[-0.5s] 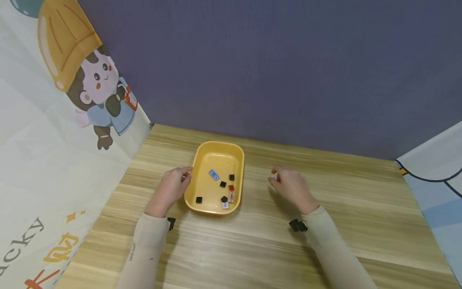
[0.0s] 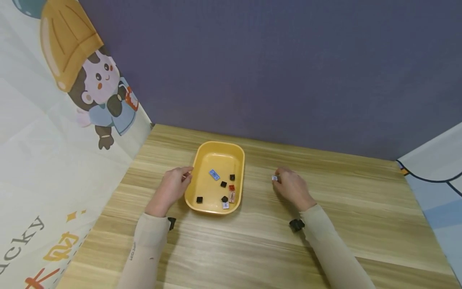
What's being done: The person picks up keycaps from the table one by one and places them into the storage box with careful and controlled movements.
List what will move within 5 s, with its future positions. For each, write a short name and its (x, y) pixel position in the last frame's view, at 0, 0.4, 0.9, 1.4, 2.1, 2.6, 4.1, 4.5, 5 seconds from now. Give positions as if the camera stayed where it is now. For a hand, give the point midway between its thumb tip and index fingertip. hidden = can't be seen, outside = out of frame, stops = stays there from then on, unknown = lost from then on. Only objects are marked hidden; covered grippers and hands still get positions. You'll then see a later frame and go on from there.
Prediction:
small white keycap: (274, 178) (275, 178) (274, 177) (268, 172) (235, 174) (221, 179) (216, 201) stops
right hand: (277, 179) (277, 180) (276, 179) (271, 175) (239, 178) (224, 181) (273, 176) (283, 182) (282, 183)

